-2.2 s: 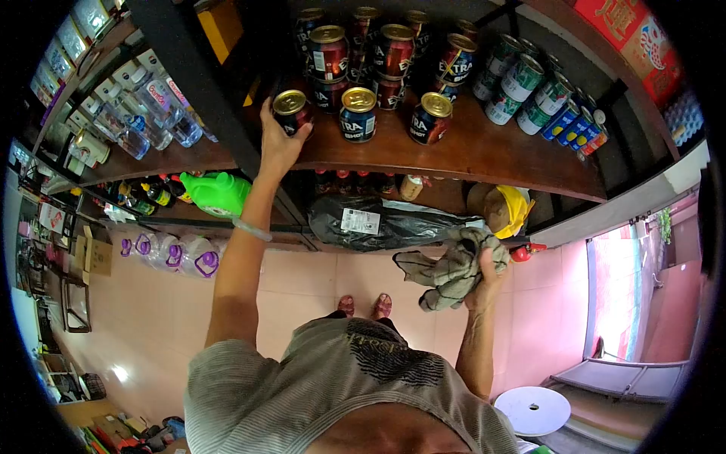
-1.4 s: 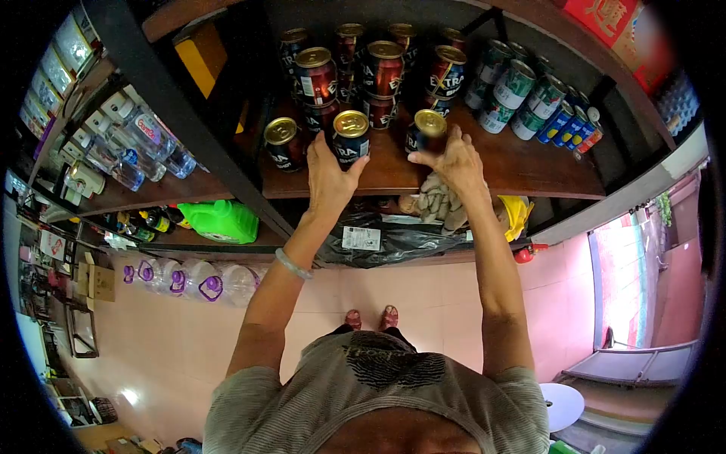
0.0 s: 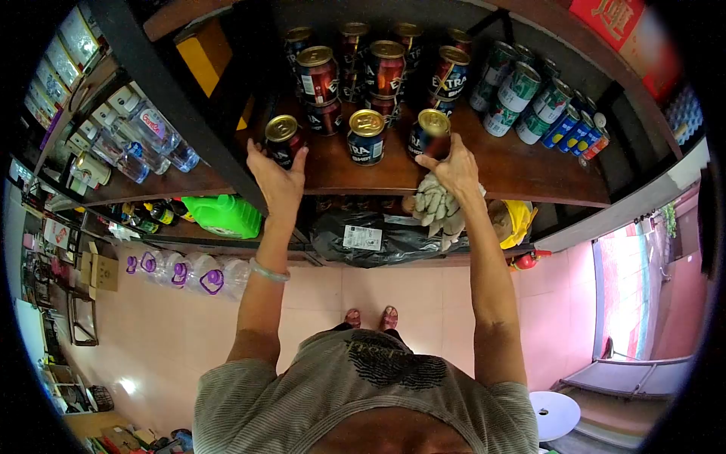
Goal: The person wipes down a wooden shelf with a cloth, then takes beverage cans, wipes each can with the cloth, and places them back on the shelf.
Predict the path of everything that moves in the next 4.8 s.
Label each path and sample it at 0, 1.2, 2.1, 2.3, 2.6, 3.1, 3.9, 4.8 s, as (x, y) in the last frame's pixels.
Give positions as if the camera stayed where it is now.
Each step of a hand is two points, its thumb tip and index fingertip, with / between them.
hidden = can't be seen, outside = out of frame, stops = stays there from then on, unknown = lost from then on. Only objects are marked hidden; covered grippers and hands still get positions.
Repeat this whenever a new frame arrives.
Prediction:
grey-green checked cloth: (440, 207) (441, 214) (506, 296) (544, 298) (565, 311) (582, 301) (580, 307) (572, 300)
dark red can with gold lid: (284, 140) (302, 140) stops
left hand: (306, 149)/(255, 137) (329, 180)/(294, 149) (501, 280)/(495, 274) (546, 285)/(536, 280) (572, 289)/(565, 297) (584, 290)/(585, 281) (595, 286)/(589, 284) (592, 265)/(588, 270)
right hand: (416, 159)/(448, 141) (432, 165)/(466, 151) (540, 277)/(527, 292) (568, 270)/(558, 284) (591, 275)/(589, 281) (620, 269)/(609, 280) (612, 294)/(610, 290) (593, 302)/(570, 293)

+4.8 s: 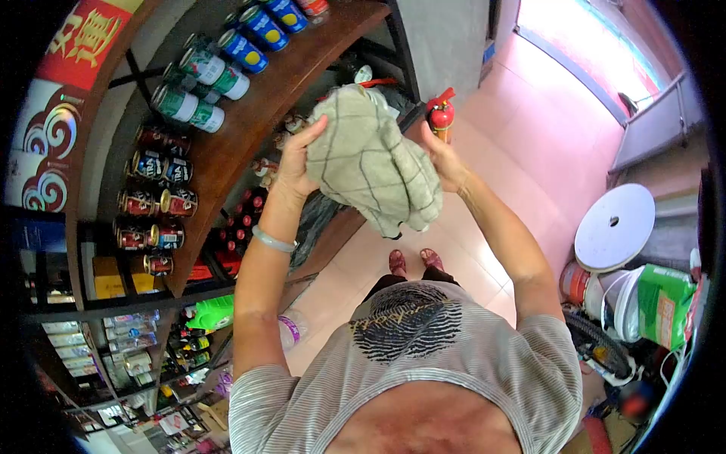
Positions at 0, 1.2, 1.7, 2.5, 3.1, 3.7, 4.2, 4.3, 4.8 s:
grey-green checked cloth: (372, 161) (210, 147) (249, 129) (358, 27) (350, 24) outside (358, 0) outside outside
left hand: (325, 119)/(349, 117) (235, 241)/(251, 234) (265, 192)/(274, 187) outside (348, 9)/(345, 5) (292, 41)/(287, 40) (266, 116)/(259, 119) (276, 103)/(269, 105) (281, 88)/(274, 88)
right hand: (425, 124)/(385, 148) (196, 181)/(187, 164) (224, 154)/(220, 148) (328, 53)/(326, 45) (324, 51)/(324, 41) outside outside outside outside

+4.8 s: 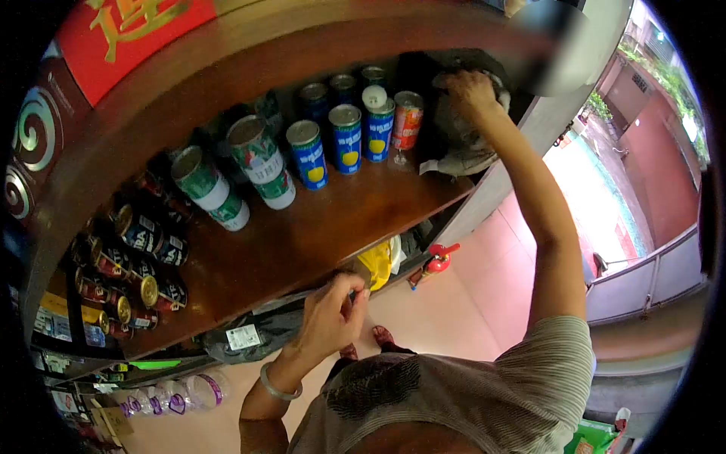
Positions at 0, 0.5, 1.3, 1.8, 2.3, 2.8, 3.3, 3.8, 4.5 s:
grey-green checked cloth: (467, 123) (477, 156) (478, 196) (477, 196) (479, 197) (478, 198) (457, 168) (368, 236) (443, 170)
clear square adhesive hook: (400, 159) (400, 159) (400, 159) (400, 159) (406, 181) (394, 196) (375, 219) (340, 261) (277, 287)
left hand: (367, 293)/(360, 289) (340, 283)/(339, 278) (393, 175)/(391, 166) (387, 168)/(389, 163) (403, 173)/(402, 159) (398, 176)/(394, 174) (366, 205)/(361, 202) (334, 264)/(335, 260) (269, 288)/(267, 287)
right hand: (449, 93)/(444, 83) (471, 132)/(472, 124) (480, 209)/(481, 192) (480, 202)/(482, 194) (481, 200)/(483, 190) (479, 196)/(479, 181) (425, 159)/(437, 148) (315, 262)/(302, 247) (423, 143)/(424, 138)

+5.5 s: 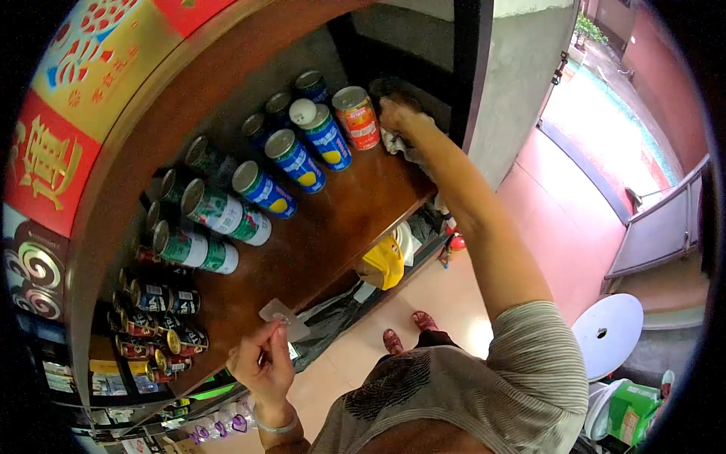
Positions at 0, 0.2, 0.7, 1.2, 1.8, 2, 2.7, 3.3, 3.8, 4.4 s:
grey-green checked cloth: (399, 125) (419, 160) (432, 210) (431, 136) (422, 144) (432, 155) (580, 246) (559, 253) (541, 238) (518, 237)
clear square adhesive hook: (282, 320) (272, 340) (251, 350) (254, 329) (274, 331) (283, 326) (410, 187) (433, 162) stops
left hand: (278, 325)/(273, 326) (269, 347)/(266, 343) (253, 354)/(249, 353) (253, 335)/(249, 334) (271, 335)/(267, 333) (277, 329)/(272, 328) (412, 179)/(409, 174) (429, 159)/(419, 147) (394, 178)/(394, 168) (379, 221)/(376, 217)
right hand: (382, 116)/(384, 111) (401, 139)/(399, 130) (430, 175)/(432, 167) (371, 65)/(365, 55) (397, 79)/(391, 63) (432, 110)/(414, 87) (583, 220)/(582, 207) (574, 231)/(574, 221) (548, 213)/(546, 200) (556, 193)/(552, 182)

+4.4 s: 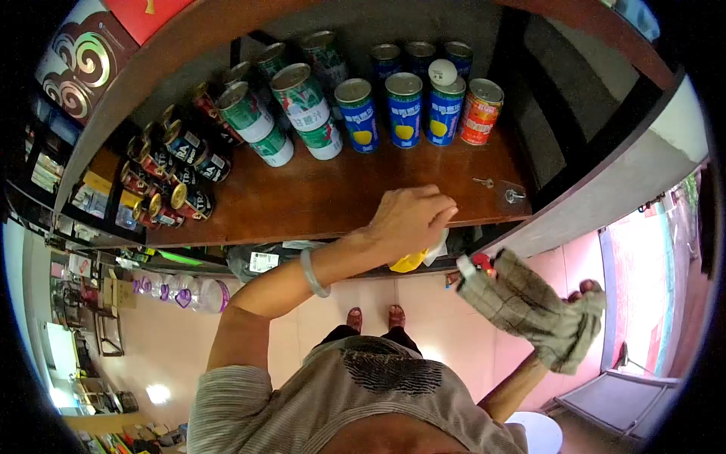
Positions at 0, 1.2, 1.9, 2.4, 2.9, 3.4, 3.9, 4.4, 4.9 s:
grey-green checked cloth: (535, 311) (549, 347) (554, 350) (557, 340) (555, 345) (556, 342) (557, 339) (549, 363) (549, 361)
white ping-pong ball: (442, 72) (518, 95) (583, 122) (585, 132) (581, 129) (587, 131) (543, 61) (522, 41) (521, 42)
left hand: (448, 214)/(447, 208) (501, 70)/(515, 97) (583, 135)/(576, 112) (574, 141)/(576, 112) (580, 146)/(570, 104) (580, 145)/(583, 119) (543, 70)/(530, 50) (521, 45)/(511, 30) (520, 53)/(512, 28)
right hand: (588, 300)/(591, 289) (592, 341)/(593, 319) (588, 346)/(591, 330) (593, 327)/(591, 313) (589, 339)/(588, 321) (590, 332)/(589, 317) (586, 334)/(585, 317) (577, 363)/(581, 349) (578, 364)/(580, 345)

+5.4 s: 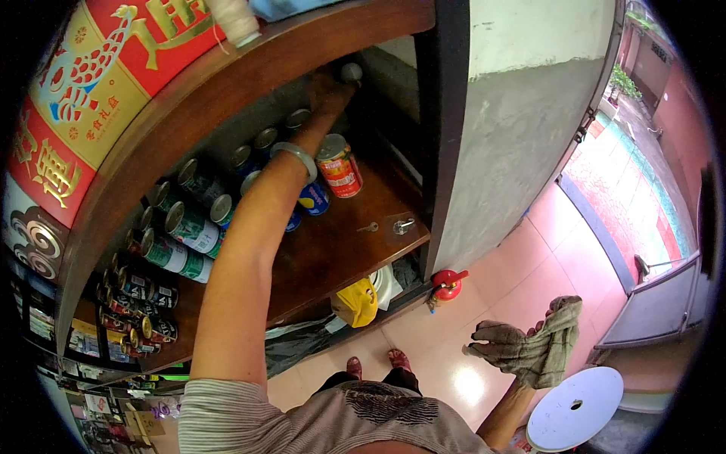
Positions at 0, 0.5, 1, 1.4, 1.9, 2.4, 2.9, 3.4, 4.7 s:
clear square adhesive hook: (402, 225) (402, 225) (402, 225) (383, 179) (351, 106) (366, 88) (365, 99) (365, 99) hidden
left hand: (359, 83)/(334, 65) (359, 132)/(354, 125) (368, 228)/(363, 215) (411, 227)/(407, 223) (348, 97)/(345, 94) (369, 84)/(366, 78) (340, 111)/(338, 105) (361, 231)/(360, 223) (377, 123)/(390, 112)
right hand: (567, 335)/(559, 314) (563, 328)/(558, 314) (559, 318)/(553, 300) (559, 315)/(555, 299) (558, 319)/(555, 304) (571, 333)/(565, 314) (564, 323)/(559, 307) (562, 320)/(557, 302) (564, 326)/(556, 304)

